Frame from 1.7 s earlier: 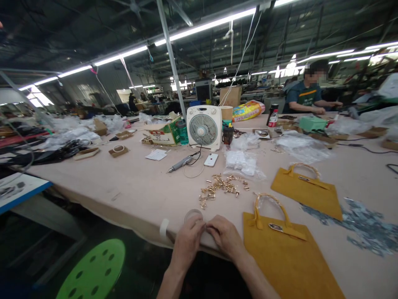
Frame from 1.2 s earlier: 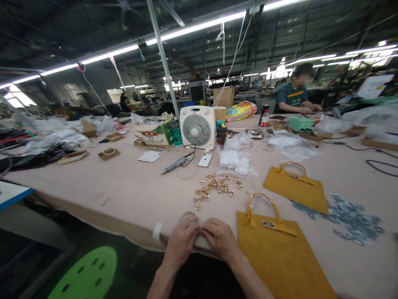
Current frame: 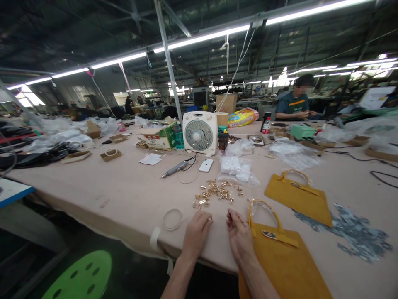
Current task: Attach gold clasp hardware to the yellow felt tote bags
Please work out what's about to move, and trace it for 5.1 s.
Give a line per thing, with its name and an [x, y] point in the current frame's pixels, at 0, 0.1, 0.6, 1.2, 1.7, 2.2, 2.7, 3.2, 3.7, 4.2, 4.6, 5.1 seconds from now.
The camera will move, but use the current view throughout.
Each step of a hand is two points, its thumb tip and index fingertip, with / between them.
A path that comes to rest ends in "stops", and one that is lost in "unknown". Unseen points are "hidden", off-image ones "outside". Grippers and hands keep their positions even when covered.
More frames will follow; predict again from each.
left hand: [209, 220]/[213, 217] [216, 224]/[220, 221] [222, 230]/[229, 228] [222, 233]/[229, 231] [222, 234]/[225, 232] [223, 236]/[228, 236] [226, 239]/[228, 238] [223, 243]/[223, 238] [222, 244]/[222, 239] [220, 237]/[222, 227] [220, 226]/[223, 218] [220, 229]/[224, 221]
right hand: [232, 214]/[231, 211] [232, 214]/[231, 211] [225, 219]/[224, 219] [227, 221]/[225, 220] [226, 223]/[224, 220] [226, 226]/[224, 225] [231, 232]/[227, 224] [227, 230]/[221, 232] [223, 234]/[222, 236] [224, 227]/[224, 234] [224, 223]/[222, 218] [226, 226]/[224, 229]

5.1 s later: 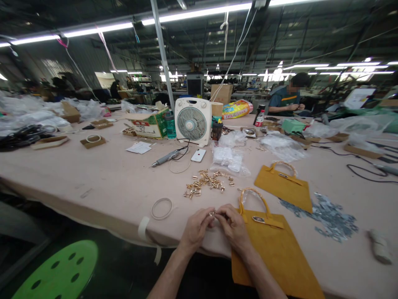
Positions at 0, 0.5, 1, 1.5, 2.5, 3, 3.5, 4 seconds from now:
yellow felt tote bag panel: [271, 249] [271, 249] [271, 249] [271, 249] [277, 256] [276, 257] [280, 259] [277, 256]
small gold clasp fitting: [213, 214] [213, 214] [213, 219] [237, 219] [287, 221] [280, 228] [276, 227] [276, 225]
left hand: [211, 217]/[216, 210] [211, 217]/[216, 212] [212, 221]/[219, 213] [218, 223]/[225, 217] [285, 252]/[289, 240] [290, 258]/[294, 258] [272, 245]/[280, 242] [263, 223]/[255, 216]
right hand: [217, 215]/[216, 217] [217, 218]/[212, 215] [219, 215]/[216, 219] [228, 213]/[219, 220] [291, 223]/[289, 215] [282, 231]/[275, 225] stops

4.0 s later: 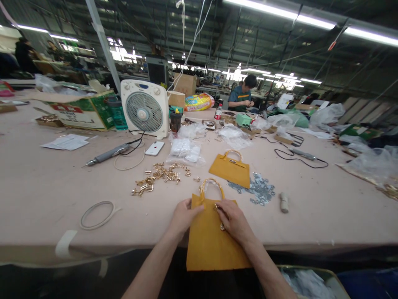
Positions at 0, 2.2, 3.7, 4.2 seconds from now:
yellow felt tote bag panel: [215, 233] [205, 214] [199, 216] [199, 212]
small gold clasp fitting: [216, 206] [205, 199] [192, 161] [184, 195]
left hand: [204, 206]/[200, 202] [182, 195]/[185, 196] [178, 192]/[191, 192] [171, 191]/[185, 192]
right hand: [220, 211]/[214, 205] [207, 206]/[206, 196] [191, 162]/[189, 165] [187, 194]/[184, 199]

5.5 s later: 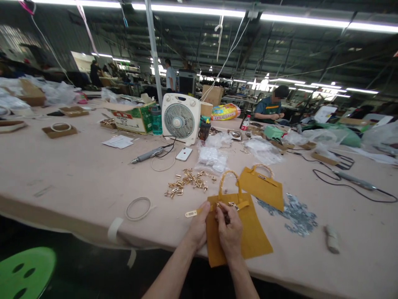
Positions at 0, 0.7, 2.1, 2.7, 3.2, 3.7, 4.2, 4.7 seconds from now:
yellow felt tote bag panel: [236, 227] [237, 228] [240, 233] [233, 235] [230, 228] [235, 228] [238, 243] [238, 243]
small gold clasp fitting: [218, 205] [216, 208] [213, 209] [212, 216] [212, 213] [215, 214] [220, 214] hidden
small gold clasp fitting: hidden hidden hidden hidden hidden [206, 178] [282, 182] [272, 217]
left hand: [210, 203]/[216, 202] [210, 204]/[214, 204] [209, 204]/[215, 203] [210, 205]/[222, 208] [206, 203]/[222, 208] [209, 205]/[224, 206] [215, 206]/[220, 203] [237, 225]/[239, 221]
right hand: [220, 211]/[219, 205] [217, 212]/[215, 207] [216, 214]/[213, 207] [219, 202]/[216, 199] unknown

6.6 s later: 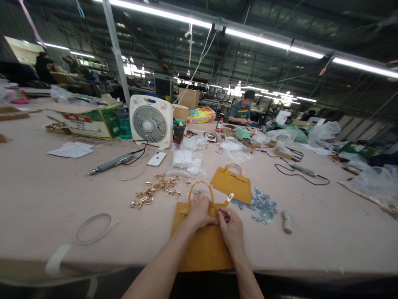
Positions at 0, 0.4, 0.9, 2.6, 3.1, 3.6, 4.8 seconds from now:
yellow felt tote bag panel: [203, 236] [201, 236] [202, 237] [196, 242] [208, 251] [197, 248] [198, 246]
left hand: [218, 225]/[210, 205] [215, 222]/[210, 206] [214, 214]/[210, 209] [207, 228]/[199, 209] unknown
right hand: [219, 212]/[218, 211] [218, 213]/[216, 212] [219, 216]/[231, 202] [237, 224]/[210, 232] [239, 219]/[227, 207] [229, 221]/[232, 210] [223, 217]/[218, 214]

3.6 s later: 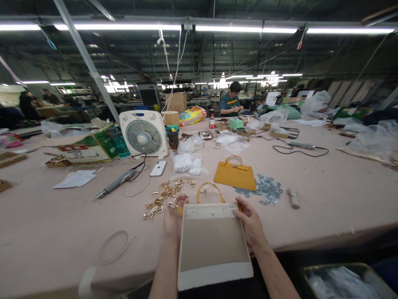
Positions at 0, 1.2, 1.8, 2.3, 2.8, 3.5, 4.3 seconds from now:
yellow felt tote bag panel: [213, 243] [215, 240] [218, 235] stops
small silver backing plate: hidden hidden hidden [262, 200] [216, 201] [204, 207] [211, 211]
left hand: [175, 199]/[185, 197] [209, 218]/[208, 207] [211, 218]/[209, 206] [211, 220]/[208, 207] [211, 222]/[206, 208] [210, 220]/[204, 207] [212, 217]/[206, 204]
right hand: [235, 210]/[237, 199] [229, 208]/[225, 206] [260, 203]/[259, 196] [263, 201]/[262, 201] [220, 201]/[219, 201] [206, 209]/[206, 212] [249, 190]/[245, 186]

